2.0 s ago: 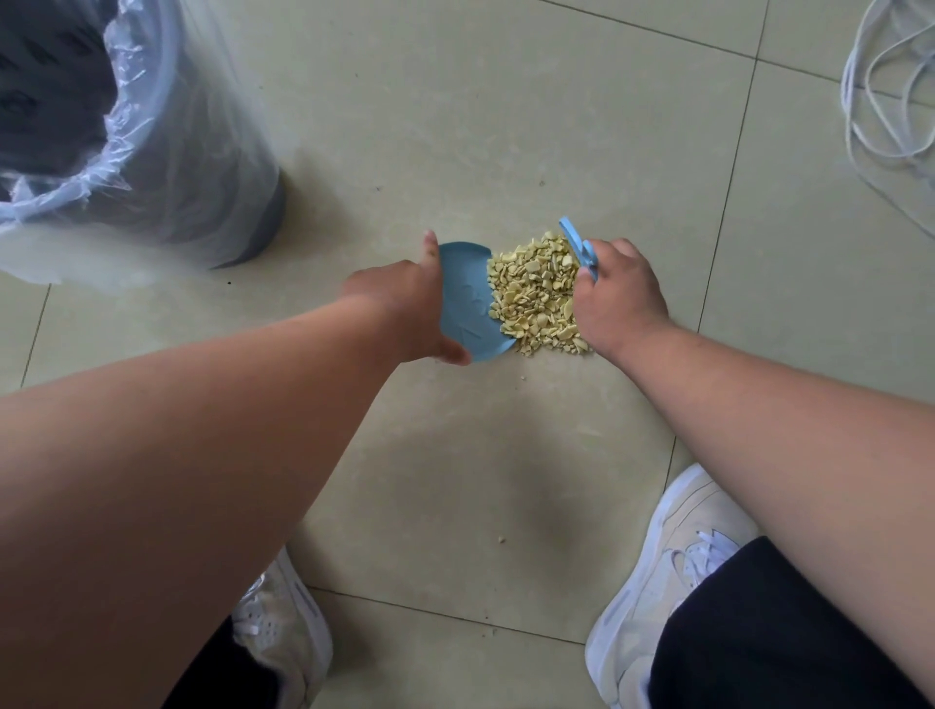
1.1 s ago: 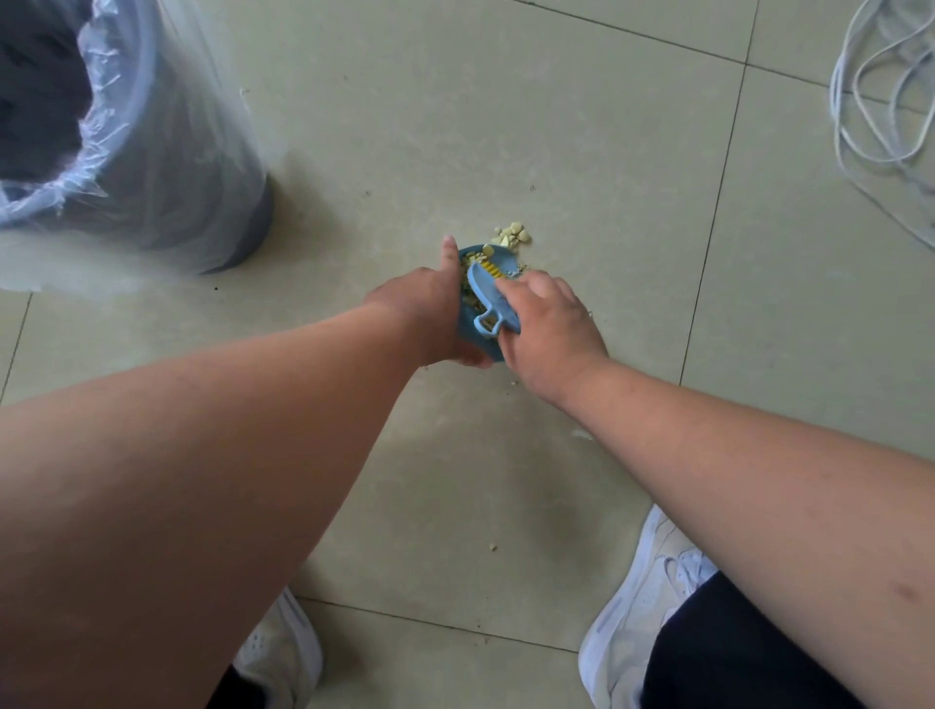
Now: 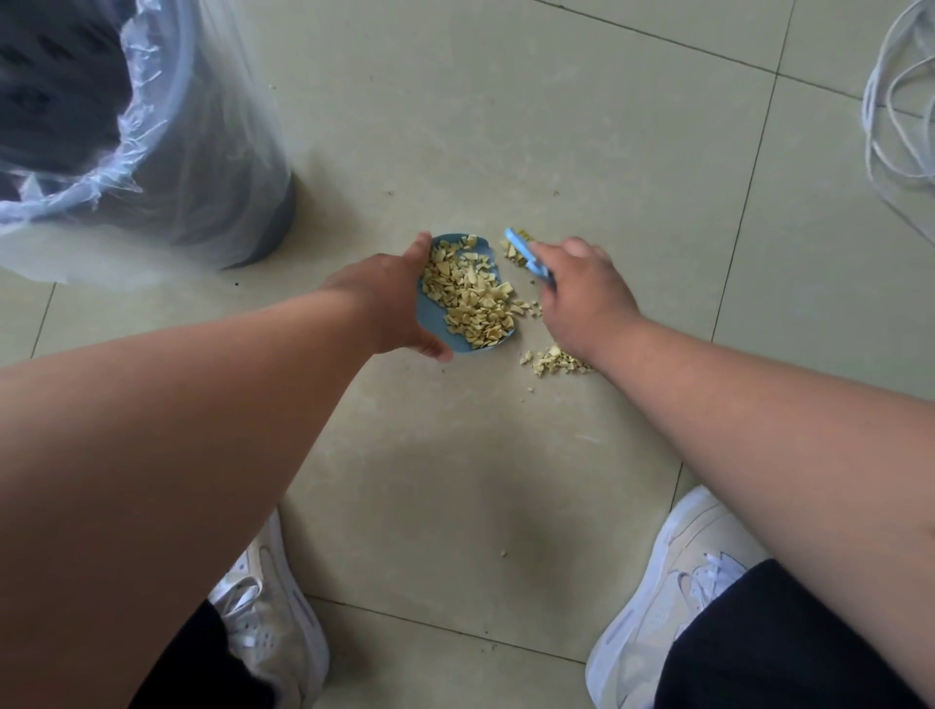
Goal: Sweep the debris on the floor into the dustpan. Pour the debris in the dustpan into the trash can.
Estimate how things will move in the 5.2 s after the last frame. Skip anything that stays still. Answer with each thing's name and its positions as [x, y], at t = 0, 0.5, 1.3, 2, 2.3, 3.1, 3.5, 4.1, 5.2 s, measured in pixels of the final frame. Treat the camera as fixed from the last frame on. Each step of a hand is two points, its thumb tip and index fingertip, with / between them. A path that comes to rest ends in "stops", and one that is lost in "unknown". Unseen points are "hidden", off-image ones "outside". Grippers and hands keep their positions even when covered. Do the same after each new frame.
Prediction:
small blue dustpan: [462, 294] [462, 294] [461, 331] [486, 339] [490, 320] outside hidden outside outside
blue hand broom with yellow bristles: [529, 257] [475, 292] [629, 333] [507, 326] [552, 284] outside outside outside outside
pile of pale yellow debris: [470, 294] [456, 293] [461, 331] [479, 338] [487, 316] [315, 21] outside outside [89, 134]
left hand: [451, 363]/[423, 229] [461, 363]/[427, 227] [439, 404]/[446, 258] [486, 410]/[465, 281] [487, 403]/[460, 256] [177, 299]/outside unknown
right hand: [547, 277]/[535, 244] [498, 324]/[487, 282] [635, 363]/[628, 339] [515, 358]/[511, 326] [566, 296]/[573, 279] outside unknown

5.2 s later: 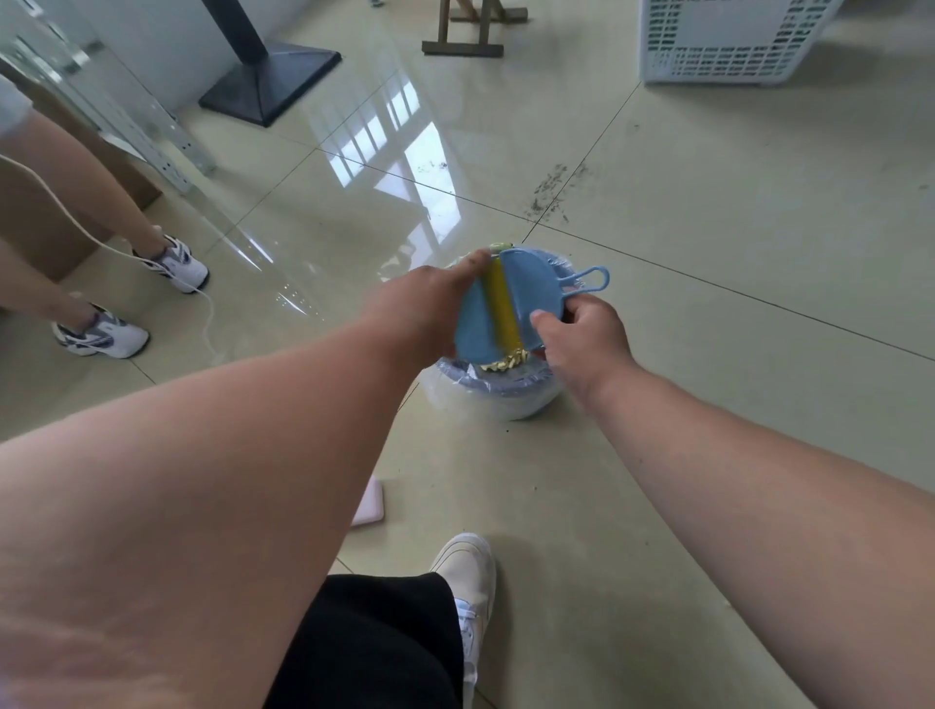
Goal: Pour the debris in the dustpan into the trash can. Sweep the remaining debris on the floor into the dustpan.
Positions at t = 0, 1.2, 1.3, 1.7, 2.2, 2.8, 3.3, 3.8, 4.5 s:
small blue dustpan: [481, 314] [590, 311] [641, 327] [733, 436] [660, 531] [630, 555] [630, 555] [621, 531] [613, 524]
blue hand broom with yellow bristles: [527, 298] [688, 308] [727, 324] [818, 430] [730, 527] [756, 617] [762, 508] [785, 462] [808, 471]
left hand: [452, 338]/[478, 243] [567, 368]/[568, 247] [613, 384]/[617, 258] [715, 492]/[705, 377] [629, 573]/[641, 473] [602, 591]/[608, 487] [598, 590]/[609, 484] [595, 570]/[596, 465] [590, 565]/[589, 461]
right hand: [536, 313]/[530, 314] [690, 326]/[688, 321] [731, 342]/[729, 335] [829, 451]/[831, 443] [744, 549]/[747, 543] [768, 606]/[786, 610] [785, 512]/[790, 514] [800, 478]/[794, 472] [840, 492]/[836, 500]

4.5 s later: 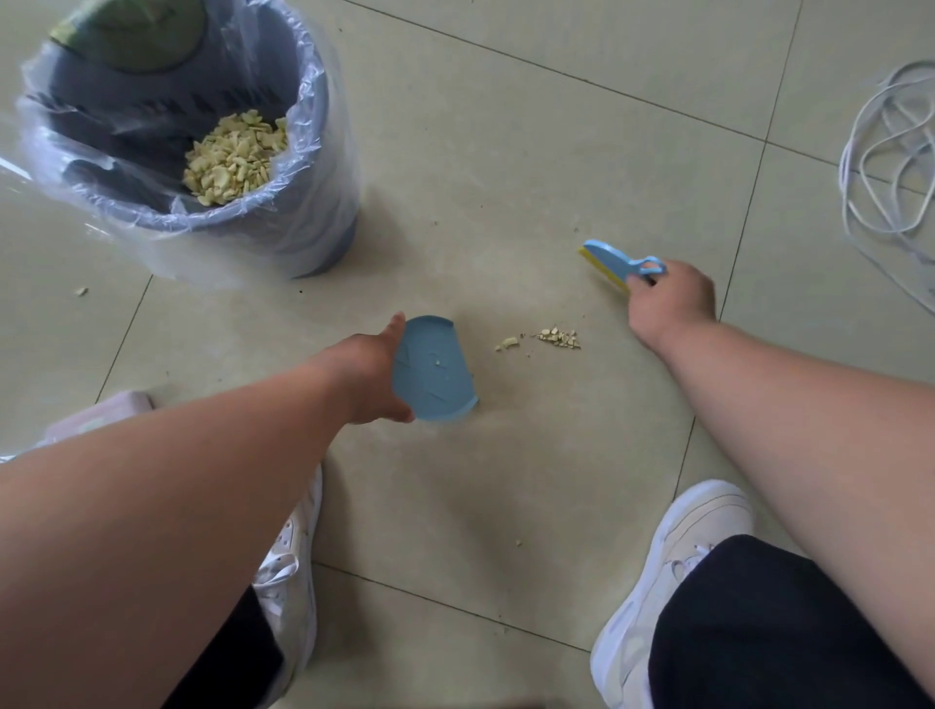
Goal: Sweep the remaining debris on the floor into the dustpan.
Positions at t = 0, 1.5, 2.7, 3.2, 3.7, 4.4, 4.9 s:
small blue dustpan: [431, 367] [455, 355] [445, 367] [407, 380] [398, 380] [370, 399] [391, 395]
blue hand broom with yellow bristles: [612, 263] [468, 358] [476, 343] [537, 362] [506, 376] [486, 429] [534, 316]
left hand: [410, 415]/[396, 305] [439, 405]/[430, 312] [431, 420]/[413, 321] [383, 414]/[376, 350] [343, 397]/[347, 403] [316, 408]/[315, 420] [339, 406]/[334, 421]
right hand: [638, 277]/[636, 286] [490, 384]/[481, 369] [502, 368]/[497, 372] [558, 361]/[558, 367] [517, 368]/[537, 369] [492, 420]/[512, 416] [543, 316]/[551, 330]

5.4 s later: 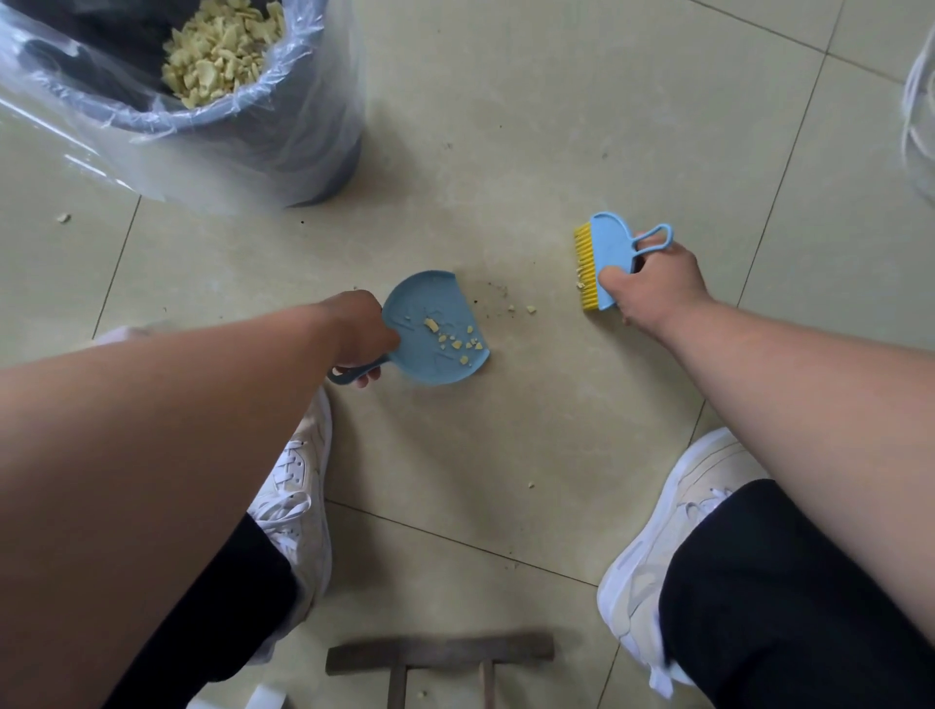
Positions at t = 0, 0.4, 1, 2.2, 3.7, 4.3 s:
small blue dustpan: [432, 327] [439, 329] [443, 328] [419, 327] [430, 323] [478, 250]
blue hand broom with yellow bristles: [606, 260] [564, 273] [539, 257] [563, 259] [466, 312] [560, 200]
left hand: [383, 343]/[379, 369] [388, 344]/[382, 371] [387, 346]/[384, 370] [363, 337]/[358, 359] [375, 332]/[374, 351] [418, 260]/[403, 286]
right hand: [614, 273]/[621, 280] [568, 302]/[576, 290] [547, 266]/[545, 275] [575, 288]/[573, 280] [484, 327]/[478, 325] [575, 200]/[574, 213]

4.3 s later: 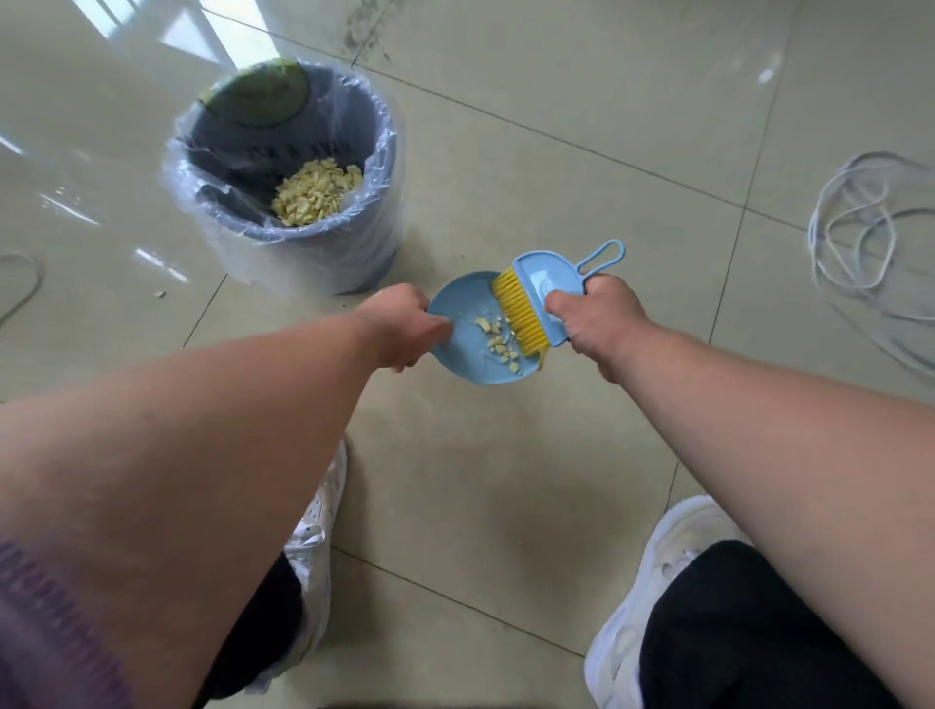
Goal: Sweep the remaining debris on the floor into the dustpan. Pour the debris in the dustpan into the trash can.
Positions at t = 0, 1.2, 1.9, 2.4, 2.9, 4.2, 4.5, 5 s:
small blue dustpan: [481, 327] [202, 125] [197, 123] [240, 108] [232, 115] [331, 97] [444, 109] [580, 113]
blue hand broom with yellow bristles: [541, 295] [326, 84] [337, 127] [317, 100] [301, 79] [420, 50] [540, 51] [631, 28]
left hand: [436, 332]/[422, 352] [118, 117]/[110, 110] [96, 118]/[113, 121] [170, 106]/[139, 107] [162, 109]/[135, 108] [262, 96]/[236, 117] [376, 107]/[364, 126] [513, 139]/[494, 170]
right hand: [550, 296]/[551, 304] [345, 110]/[350, 130] [371, 140]/[375, 149] [339, 121]/[335, 138] [323, 106]/[320, 123] [434, 80]/[442, 118] [549, 79]/[550, 120] [665, 62]/[672, 103]

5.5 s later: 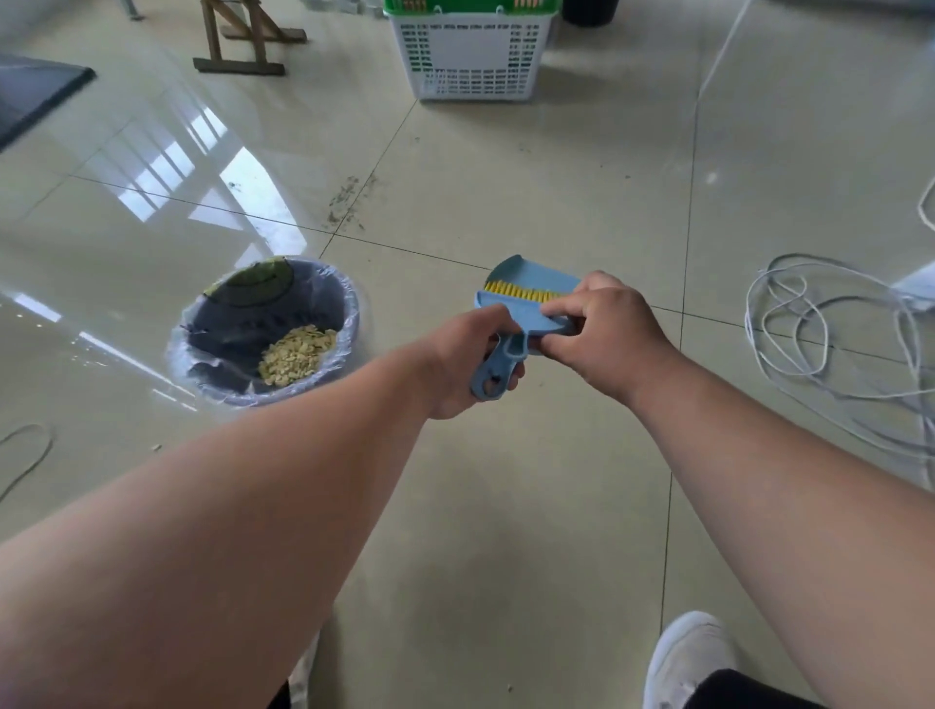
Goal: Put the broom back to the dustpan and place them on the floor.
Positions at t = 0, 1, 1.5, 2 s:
small blue dustpan: [522, 284] [488, 360] [498, 397] [502, 441]
blue hand broom with yellow bristles: [523, 308] [495, 373] [501, 412] [504, 451]
left hand: [514, 335]/[523, 344] [476, 437]/[491, 411] [481, 457]/[491, 449] [484, 501]/[495, 497]
right hand: [527, 340]/[541, 309] [486, 391]/[514, 355] [501, 430]/[521, 393] [502, 457]/[512, 424]

